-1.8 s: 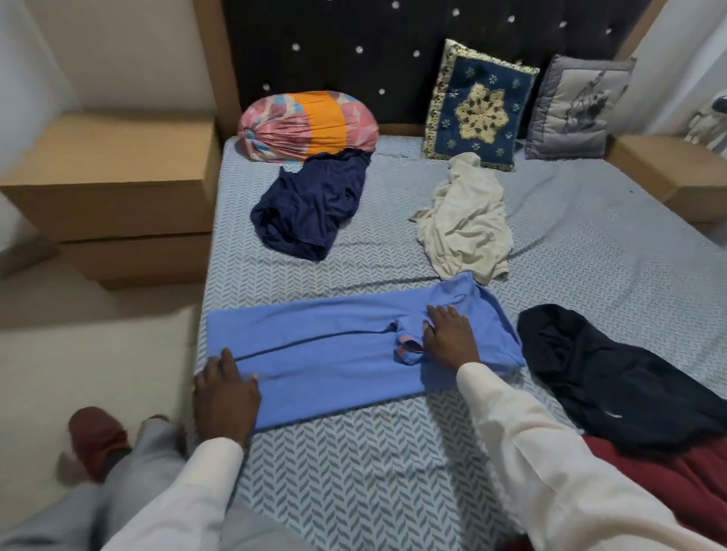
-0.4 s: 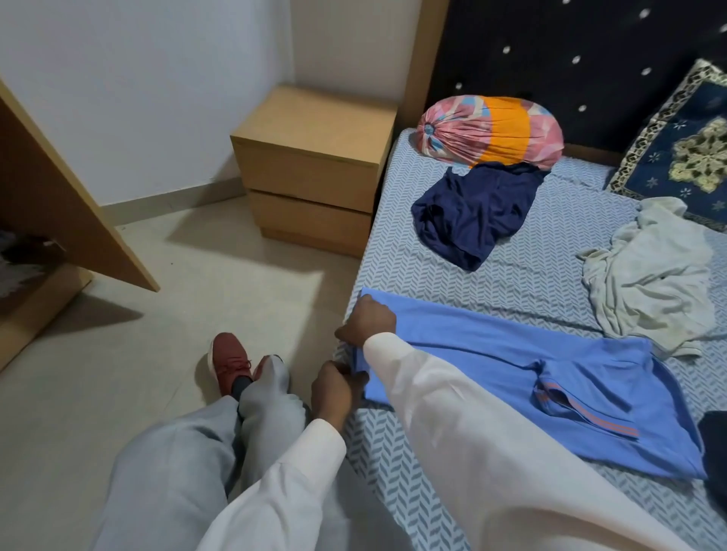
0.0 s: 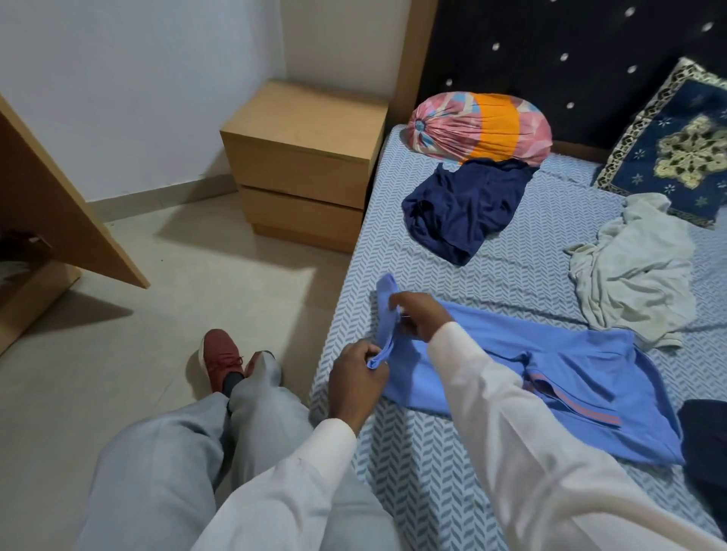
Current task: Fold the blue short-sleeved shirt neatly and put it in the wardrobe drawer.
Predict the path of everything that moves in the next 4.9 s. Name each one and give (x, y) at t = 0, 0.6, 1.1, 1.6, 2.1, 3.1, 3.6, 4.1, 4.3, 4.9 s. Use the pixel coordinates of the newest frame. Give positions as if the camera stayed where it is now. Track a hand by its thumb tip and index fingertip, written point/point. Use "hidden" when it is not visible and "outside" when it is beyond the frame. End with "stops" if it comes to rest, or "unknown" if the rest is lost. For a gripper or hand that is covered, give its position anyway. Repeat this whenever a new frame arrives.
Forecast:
blue polo shirt: (528, 373) (529, 376) (488, 361) (463, 375) (481, 372) (485, 377) (423, 368) (409, 360) (409, 358) (474, 372)
left hand: (378, 368)/(380, 366) (385, 373)/(369, 358) (329, 361)/(326, 359) (388, 375)/(393, 347) (395, 436)/(417, 380) (444, 406)/(406, 376) (351, 341)/(352, 342) (454, 471)/(447, 422) (433, 479)/(438, 443) (399, 377)/(417, 361)
right hand: (391, 310)/(398, 309) (404, 317)/(410, 308) (346, 308)/(348, 272) (399, 328)/(399, 289) (532, 377)/(525, 337) (554, 435)/(578, 395) (520, 379)/(506, 361) (513, 367)/(487, 355) (504, 364)/(482, 350) (581, 371)/(573, 354)

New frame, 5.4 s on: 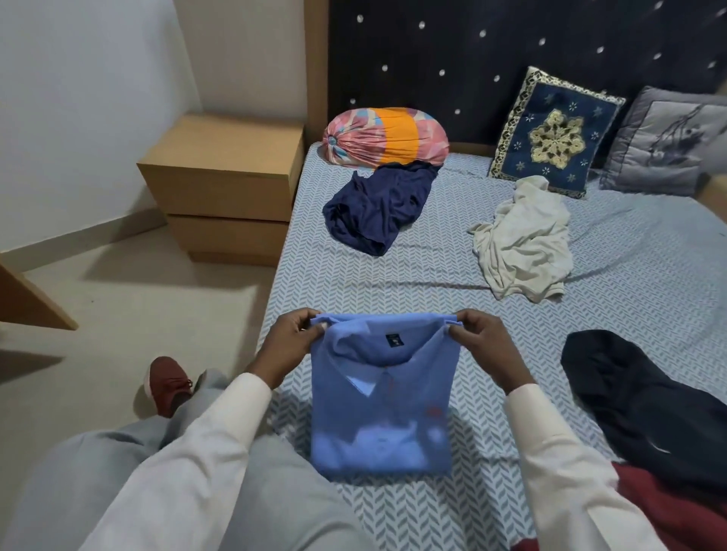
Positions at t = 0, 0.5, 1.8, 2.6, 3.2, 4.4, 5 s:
blue polo shirt: (383, 395) (376, 370) (363, 388) (371, 385) (371, 387) (365, 386) (372, 385)
left hand: (325, 328)/(330, 328) (335, 361)/(317, 359) (327, 333)/(328, 334) (344, 311)/(335, 309) (331, 314)/(333, 316) (332, 316)/(329, 311) (339, 348)/(331, 341)
right hand: (445, 328)/(444, 331) (412, 376)/(432, 372) (363, 352)/(365, 356) (399, 324)/(409, 320) (409, 326)/(409, 317) (350, 323)/(352, 326) (416, 353)/(416, 344)

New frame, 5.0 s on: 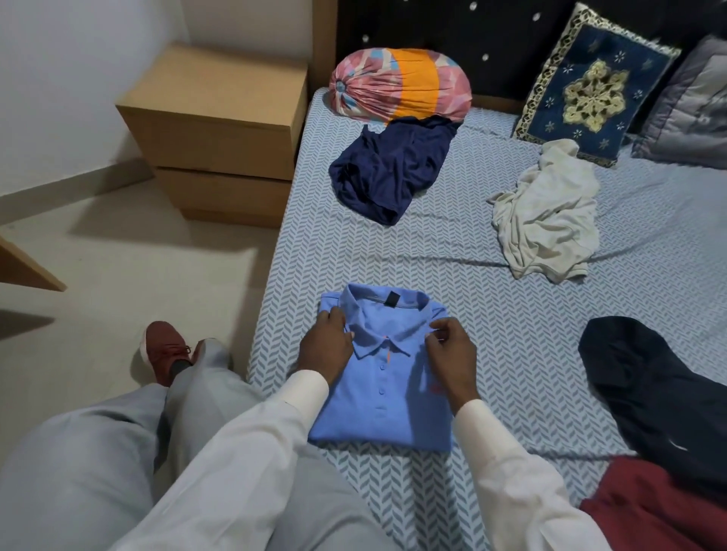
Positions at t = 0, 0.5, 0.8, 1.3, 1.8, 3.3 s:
blue polo shirt: (382, 369) (382, 370) (384, 369) (383, 372) (384, 370) outside
left hand: (348, 329)/(339, 320) (362, 315)/(341, 301) (354, 293)/(325, 295) (331, 405)/(318, 401) (333, 343)/(325, 306) outside
right hand: (431, 339)/(431, 328) (402, 327)/(429, 310) (422, 329)/(436, 323) (423, 427)/(425, 420) (428, 359)/(431, 327) (101, 202)/(88, 131)

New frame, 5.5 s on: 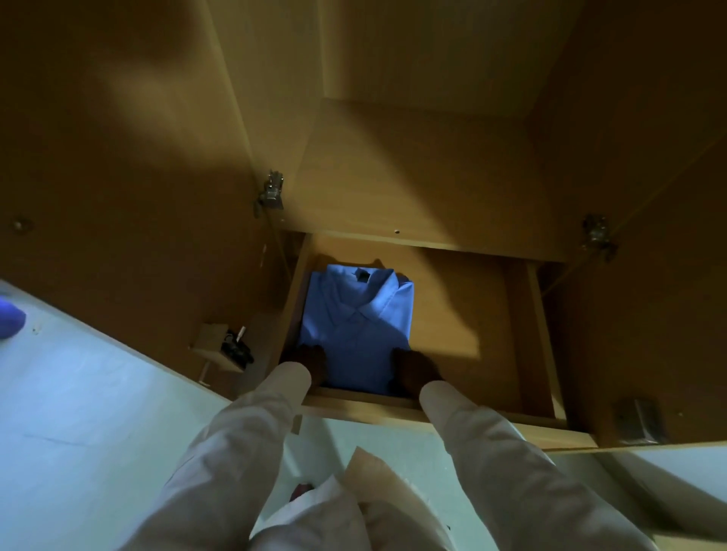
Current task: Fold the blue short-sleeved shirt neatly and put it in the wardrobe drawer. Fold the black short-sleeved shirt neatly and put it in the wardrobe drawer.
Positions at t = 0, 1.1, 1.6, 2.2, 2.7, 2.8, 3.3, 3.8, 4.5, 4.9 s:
left hand: (323, 365)/(318, 357) outside outside outside outside outside outside outside outside outside
right hand: (391, 377)/(396, 352) outside outside outside outside outside outside outside unknown

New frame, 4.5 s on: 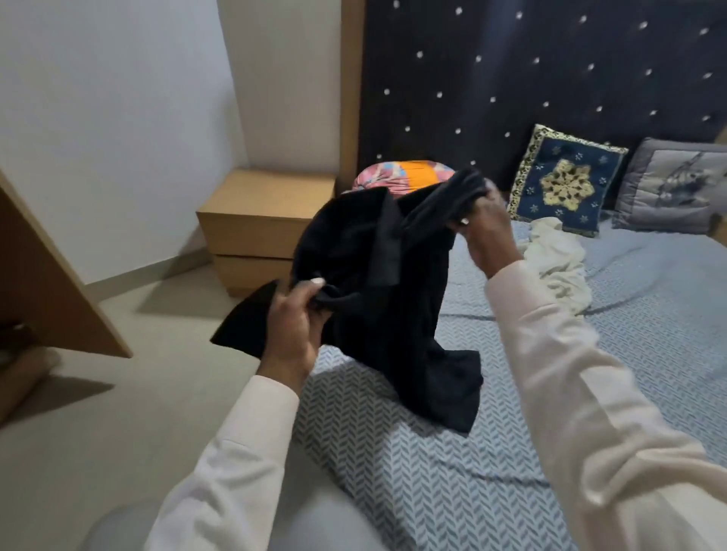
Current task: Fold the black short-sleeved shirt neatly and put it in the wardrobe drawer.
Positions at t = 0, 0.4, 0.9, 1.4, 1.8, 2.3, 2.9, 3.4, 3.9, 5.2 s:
black short-sleeved shirt: (381, 290) (477, 362) (487, 367) (496, 377) (491, 394) (436, 360) (451, 331) (451, 383) stops
left hand: (324, 282)/(327, 270) (467, 417)/(464, 382) (393, 430)/(397, 431) (452, 514)/(458, 515) (414, 414)/(425, 401) (330, 304)/(340, 290) (366, 366)/(378, 352) (362, 422)/(352, 404) (364, 429)/(364, 420) (374, 404)/(371, 393)
right hand: (467, 202)/(463, 183) (619, 329)/(637, 324) (423, 438)/(417, 401) (433, 415)/(440, 405) (418, 404)/(416, 416) (491, 338)/(492, 333) (565, 374)/(551, 359) (421, 425)/(419, 405) (379, 431)/(379, 420) (394, 419)/(389, 406)

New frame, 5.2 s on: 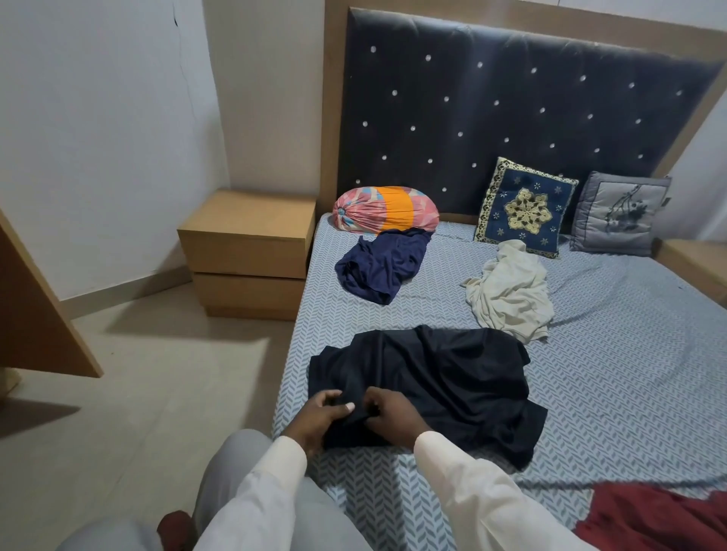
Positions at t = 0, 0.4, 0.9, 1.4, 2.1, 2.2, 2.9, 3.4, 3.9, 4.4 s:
black short-sleeved shirt: (429, 389) (421, 366) (414, 327) (409, 366) (409, 351) (410, 351) (412, 349) (422, 382) (427, 261) (427, 276)
left hand: (353, 408)/(349, 399) (322, 338)/(325, 331) (307, 248)/(312, 243) (369, 271)/(375, 268) (333, 260)/(336, 254) (327, 259)/(329, 253) (288, 286)/(299, 284) (297, 388)/(291, 384) (344, 158)/(351, 156) (321, 231)/(328, 222)
right hand: (371, 422)/(367, 409) (439, 398)/(451, 389) (472, 318)/(481, 316) (374, 292)/(382, 286) (431, 374)/(429, 361) (455, 369)/(444, 352) (533, 351)/(518, 348) (510, 433)/(524, 410) (544, 202)/(541, 195) (547, 261)/(537, 252)

